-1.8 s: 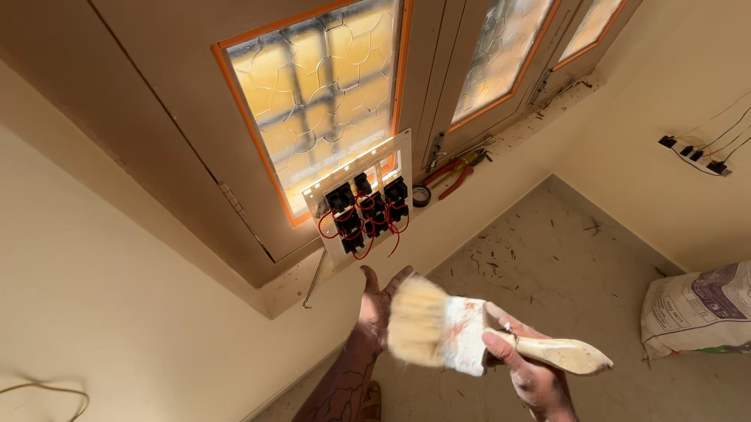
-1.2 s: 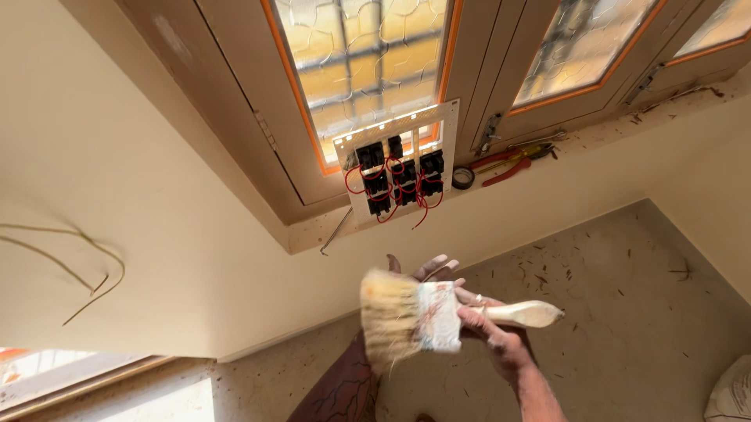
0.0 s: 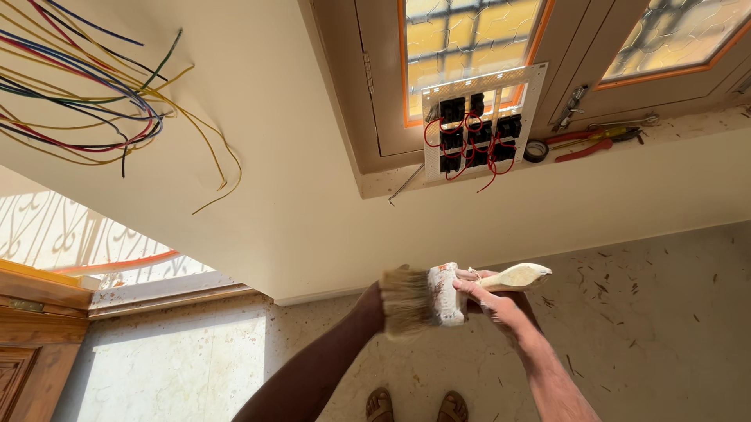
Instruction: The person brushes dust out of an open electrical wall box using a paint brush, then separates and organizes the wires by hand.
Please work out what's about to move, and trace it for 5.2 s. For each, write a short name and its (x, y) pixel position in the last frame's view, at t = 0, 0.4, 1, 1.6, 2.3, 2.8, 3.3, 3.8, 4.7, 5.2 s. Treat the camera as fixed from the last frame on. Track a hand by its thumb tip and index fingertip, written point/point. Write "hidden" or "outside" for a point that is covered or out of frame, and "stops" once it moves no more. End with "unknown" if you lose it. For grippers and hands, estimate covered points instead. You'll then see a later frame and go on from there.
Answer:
wooden-handled paint brush: (448, 293) (462, 271) (340, 268) (357, 284) (326, 268) (367, 265) (348, 247) (341, 249) (499, 262) outside
left hand: (411, 312)/(435, 289) (401, 311)/(419, 274) (358, 261)/(354, 246) (372, 284)/(375, 263) (350, 256)/(349, 258) (384, 267)/(393, 250) (373, 233)/(371, 226) (363, 232)/(355, 223) (472, 275)/(479, 233) (542, 262)/(540, 243)
right hand: (462, 281)/(467, 267) (467, 266)/(478, 257) (379, 293)/(371, 265) (419, 204)/(379, 212) (424, 210)/(380, 206) (455, 207)/(428, 213) (448, 208)/(410, 211) (447, 225)/(398, 219) (507, 273)/(502, 271) (739, 146)/(722, 152)

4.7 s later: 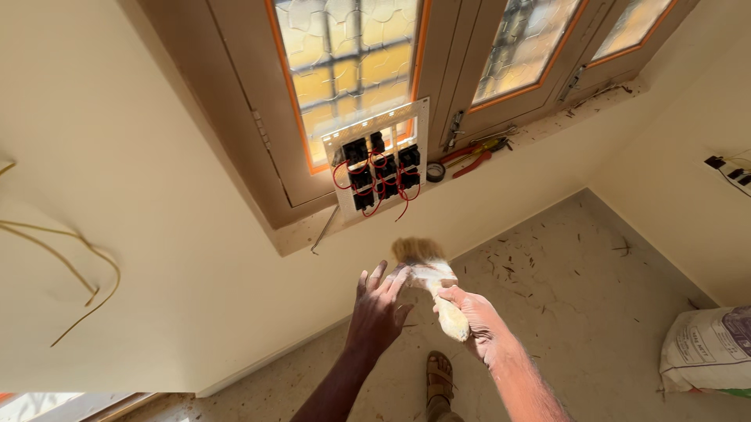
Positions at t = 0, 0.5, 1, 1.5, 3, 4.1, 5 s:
wooden-handled paint brush: (434, 281) (582, 136) (556, 125) (552, 127) hidden hidden hidden
left hand: (416, 302)/(411, 260) (466, 268)/(459, 250) (452, 271)/(443, 264) (441, 266)/(432, 258) outside unknown
right hand: (443, 289)/(438, 288) (574, 141)/(565, 146) (523, 131)/(538, 145) (545, 144)/(535, 161) outside unknown

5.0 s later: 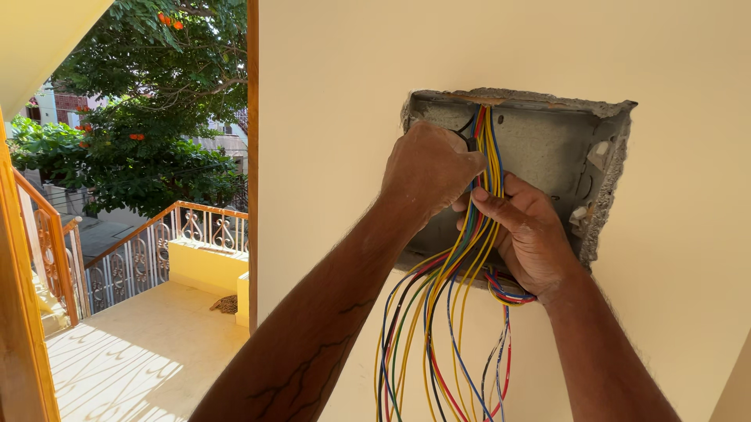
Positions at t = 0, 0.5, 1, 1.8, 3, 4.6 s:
bundle of mostly yellow wires: (467, 249) (470, 256) (479, 263) (520, 322) (517, 351) (483, 290)
bunch of red, blue, green and black wires: (428, 264) (431, 249) (416, 264) (377, 322) (386, 350) (388, 415)
left hand: (474, 161)/(459, 183) (460, 142)/(452, 155) (426, 180)/(437, 202) (375, 345)/(388, 374) outside (507, 180)/(494, 206)
right hand: (480, 192)/(466, 182) (489, 186)/(463, 188) (514, 182)/(481, 189) (518, 380)/(481, 372) outside unknown

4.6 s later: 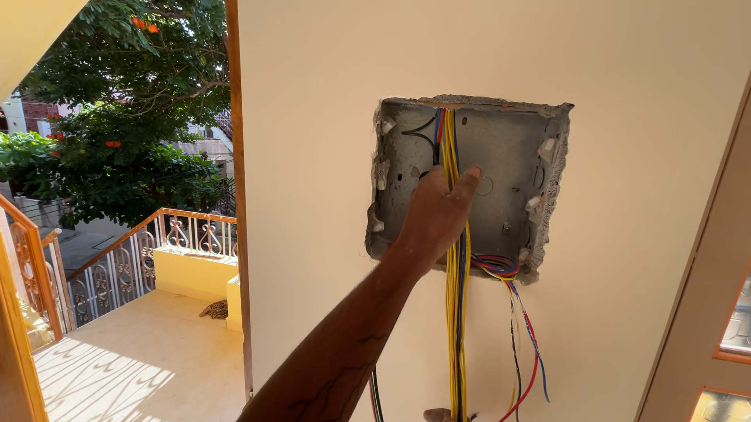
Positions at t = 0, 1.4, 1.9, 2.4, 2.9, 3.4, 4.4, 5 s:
bundle of mostly yellow wires: (456, 275) (447, 220) (449, 231) (462, 225) (462, 232) (462, 234) (467, 236) (475, 241)
left hand: (474, 175)/(464, 199) (438, 185)/(450, 156) (442, 180)/(452, 170) (452, 180)/(467, 168) (453, 175)/(468, 173) (466, 175)/(480, 175) (466, 176)/(470, 184) (472, 187)/(457, 189)

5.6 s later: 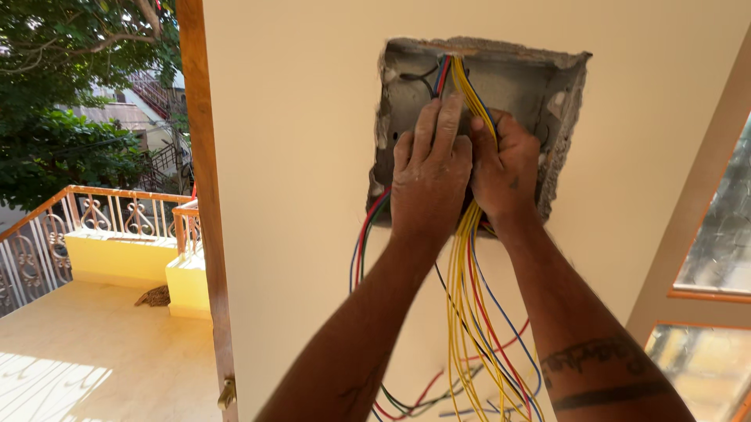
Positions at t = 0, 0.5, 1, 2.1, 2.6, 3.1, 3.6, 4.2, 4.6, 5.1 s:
bundle of mostly yellow wires: (469, 229) (436, 244) (486, 278) (446, 271) (444, 271) (449, 236) (437, 210) (435, 209) (426, 218) (428, 217)
bunch of red, blue, green and black wires: (370, 220) (358, 247) (338, 252) (385, 377) stops
single yellow wire: hidden hidden hidden hidden hidden hidden (460, 245) (447, 247) (443, 256) (448, 252)
left hand: (459, 151)/(457, 144) (385, 229)/(390, 225) (352, 349)/(348, 356) (458, 220)/(443, 192) (484, 166)/(483, 141) (464, 162)/(460, 160) (448, 156)/(447, 174) (457, 148)/(455, 153) (442, 155)/(444, 167) (444, 158)/(445, 171)
right hand: (474, 109)/(462, 113) (456, 111)/(441, 119) (515, 362)/(490, 385) outside/(442, 409) outside (623, 349)/(602, 312) (466, 139)/(453, 155) (475, 141)/(465, 145) (466, 145)/(453, 149) (462, 153)/(449, 154)

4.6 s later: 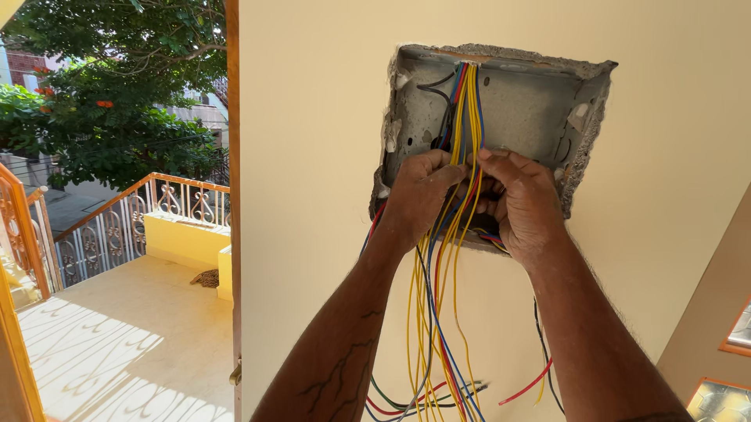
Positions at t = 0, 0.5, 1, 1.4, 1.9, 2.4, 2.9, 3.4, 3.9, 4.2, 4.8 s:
bundle of mostly yellow wires: (442, 229) (445, 229) (438, 240) (430, 232) (426, 228) (424, 228) (422, 233) (420, 235) (421, 222) stops
single yellow wire: (455, 270) (463, 266) (480, 262) (502, 254) (493, 261) (491, 255) (477, 267) (472, 272) (469, 259) (466, 255) (470, 252)
left hand: (464, 167)/(466, 179) (466, 169)/(466, 183) (485, 178)/(482, 181) (481, 178)/(476, 180) (472, 167)/(463, 177) (471, 164)/(463, 177) (465, 157)/(464, 158) (462, 152)/(461, 163) stops
right hand: (490, 158)/(477, 161) (486, 166)/(474, 166) (505, 152)/(488, 166) (494, 146)/(488, 169) (492, 143)/(490, 172) (488, 145)/(488, 169) (476, 149)/(479, 170) (475, 148)/(476, 170) (472, 150)/(473, 173) (470, 149)/(461, 165) (473, 149)/(464, 164)

